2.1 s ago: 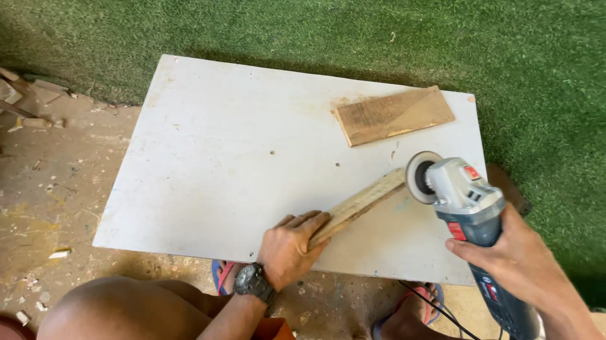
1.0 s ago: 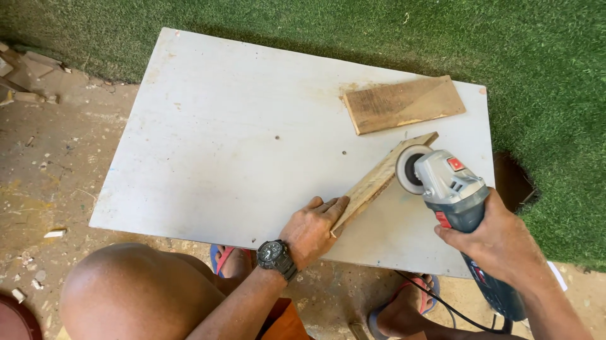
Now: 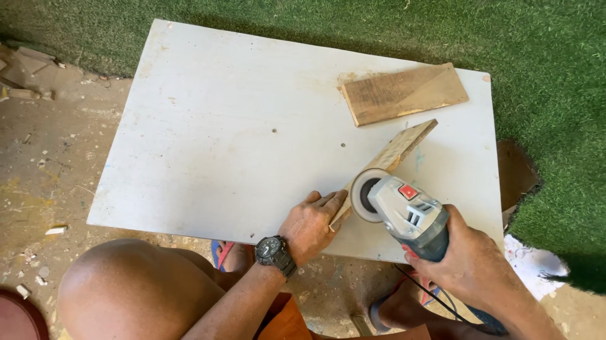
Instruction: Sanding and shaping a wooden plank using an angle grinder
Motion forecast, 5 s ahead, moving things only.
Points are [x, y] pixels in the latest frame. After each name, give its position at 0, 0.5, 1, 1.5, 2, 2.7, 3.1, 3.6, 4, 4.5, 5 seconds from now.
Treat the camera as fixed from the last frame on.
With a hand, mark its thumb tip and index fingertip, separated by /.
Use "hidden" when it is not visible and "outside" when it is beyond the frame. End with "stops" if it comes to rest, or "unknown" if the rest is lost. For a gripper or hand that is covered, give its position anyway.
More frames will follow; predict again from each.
angle grinder: [429, 238] [438, 231] [452, 220] [436, 238] [440, 237] [431, 245] [419, 255] [415, 259] [422, 254] [454, 214] [449, 220]
light wooden plank: [382, 167] [377, 166] [378, 179] [381, 168] [380, 167] [383, 167] [382, 166] [381, 166] [382, 167] [375, 171] [374, 172]
left hand: [346, 213]/[341, 192] [346, 212]/[341, 190] [348, 218]/[350, 190] [329, 218]/[340, 188] [331, 216]/[341, 189] [331, 220]/[341, 191] [329, 215]/[341, 192] [332, 217]/[341, 193] [324, 219]/[339, 189] [329, 216]/[339, 188] [329, 215]/[337, 187]
right hand: [413, 260]/[434, 226] [414, 254]/[439, 209] [425, 240]/[456, 202] [415, 260]/[441, 220] [420, 258]/[450, 217] [409, 270]/[432, 224] [401, 274]/[422, 229] [397, 276]/[418, 234] [402, 274]/[424, 230] [430, 234]/[459, 188] [425, 241]/[448, 197]

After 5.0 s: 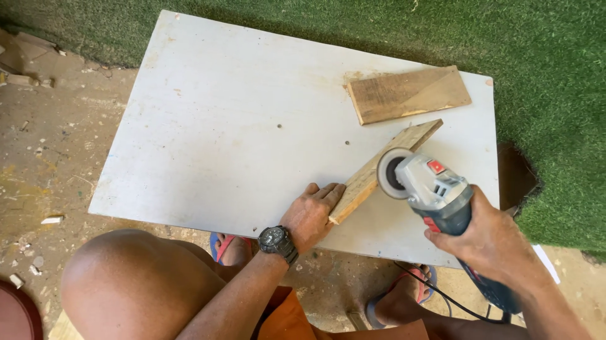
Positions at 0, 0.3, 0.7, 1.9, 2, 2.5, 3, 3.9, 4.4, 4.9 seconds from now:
angle grinder: [451, 219] [492, 204] [497, 209] [477, 207] [481, 200] [459, 214] [473, 198] [456, 211] [491, 191] [481, 196]
left hand: [332, 212]/[341, 184] [332, 214]/[339, 189] [347, 216]/[346, 181] [337, 208]/[343, 187] [336, 207]/[342, 186] [333, 208]/[340, 187] [331, 209]/[340, 188] [329, 211]/[339, 188] [335, 207]/[340, 189] [337, 209]/[340, 190]
right hand: [427, 239]/[450, 196] [464, 216]/[497, 186] [469, 225]/[494, 185] [447, 222]/[478, 185] [452, 215]/[487, 177] [437, 227]/[467, 190] [445, 213]/[479, 182] [435, 226]/[461, 190] [463, 203]/[501, 166] [454, 212]/[482, 170]

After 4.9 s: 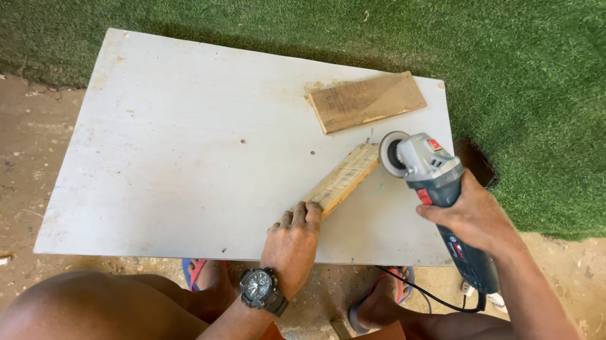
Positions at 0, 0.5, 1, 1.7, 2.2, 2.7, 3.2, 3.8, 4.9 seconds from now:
angle grinder: [443, 196] [436, 203] [452, 196] [452, 187] [452, 190] [456, 186] [468, 200] [444, 211] [418, 223]
light wooden plank: [343, 181] [339, 182] [345, 177] [346, 180] [346, 181] [350, 190] [313, 176] [304, 167] [330, 184]
left hand: [306, 223]/[308, 204] [305, 223]/[307, 204] [302, 224]/[309, 202] [305, 223]/[308, 203] [305, 225]/[308, 205] [309, 230]/[310, 209] [277, 216]/[275, 186] [295, 234]/[268, 181] [309, 241]/[284, 207]
right hand: [420, 216]/[442, 171] [414, 221]/[438, 181] [431, 212]/[454, 184] [430, 201]/[452, 165] [432, 205]/[452, 168] [437, 202]/[456, 171] [446, 214]/[461, 184] [420, 230]/[436, 192] [398, 243]/[418, 204]

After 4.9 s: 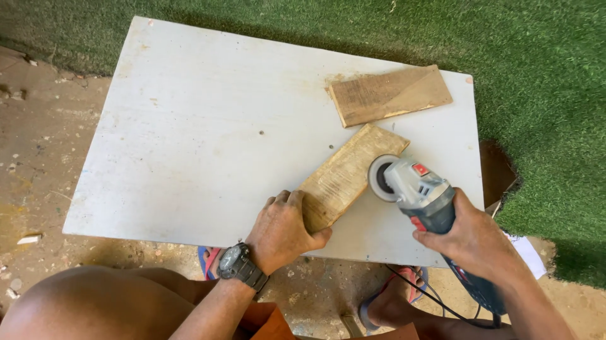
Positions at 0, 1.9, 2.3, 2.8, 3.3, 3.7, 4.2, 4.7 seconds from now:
angle grinder: [437, 220] [495, 248] [496, 248] [511, 259] [510, 269] [501, 267] [482, 234] [490, 213]
dark brown wooden plank: [391, 95] [391, 95] [391, 95] [401, 105] [369, 182] [376, 181] [379, 195] [383, 195]
right hand: [415, 239]/[438, 201] [479, 245]/[485, 227] [479, 246]/[493, 230] [482, 259]/[495, 246] [486, 273]/[497, 258] [471, 270]/[489, 241] [463, 248]/[495, 233] [466, 226]/[501, 208]

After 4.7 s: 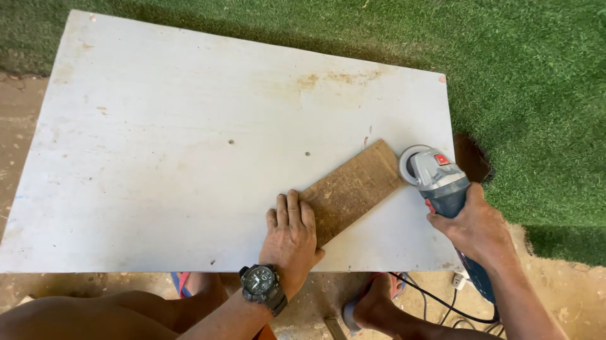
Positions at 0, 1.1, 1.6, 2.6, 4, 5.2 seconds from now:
angle grinder: [451, 206] [441, 202] [440, 199] [433, 222] [434, 193] [420, 186]
left hand: [322, 251]/[301, 202] [322, 252]/[303, 219] stops
right hand: [430, 220]/[461, 199] [422, 218]/[451, 196] [420, 214]/[449, 192] [413, 237]/[441, 208] [414, 210]/[442, 186] [401, 202]/[428, 177]

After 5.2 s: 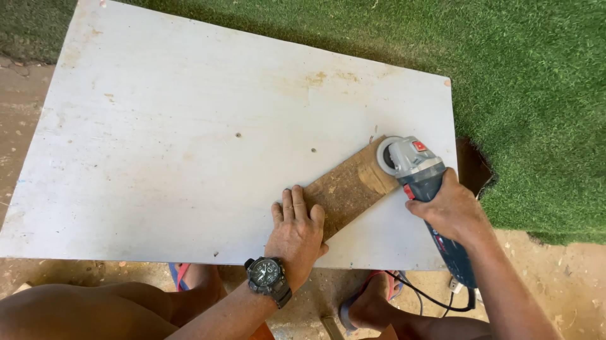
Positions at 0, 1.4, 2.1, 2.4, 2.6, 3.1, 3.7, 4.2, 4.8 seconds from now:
angle grinder: [427, 190] [399, 188] [404, 182] [412, 173] [409, 180] [429, 197] [427, 195] [404, 182] [406, 178]
right hand: [407, 205]/[435, 181] [386, 206]/[411, 178] [389, 202]/[412, 169] [395, 193]/[421, 167] [392, 198]/[417, 168] [408, 214]/[435, 183] [406, 213]/[433, 181] [388, 201]/[410, 166] [394, 198]/[417, 161]

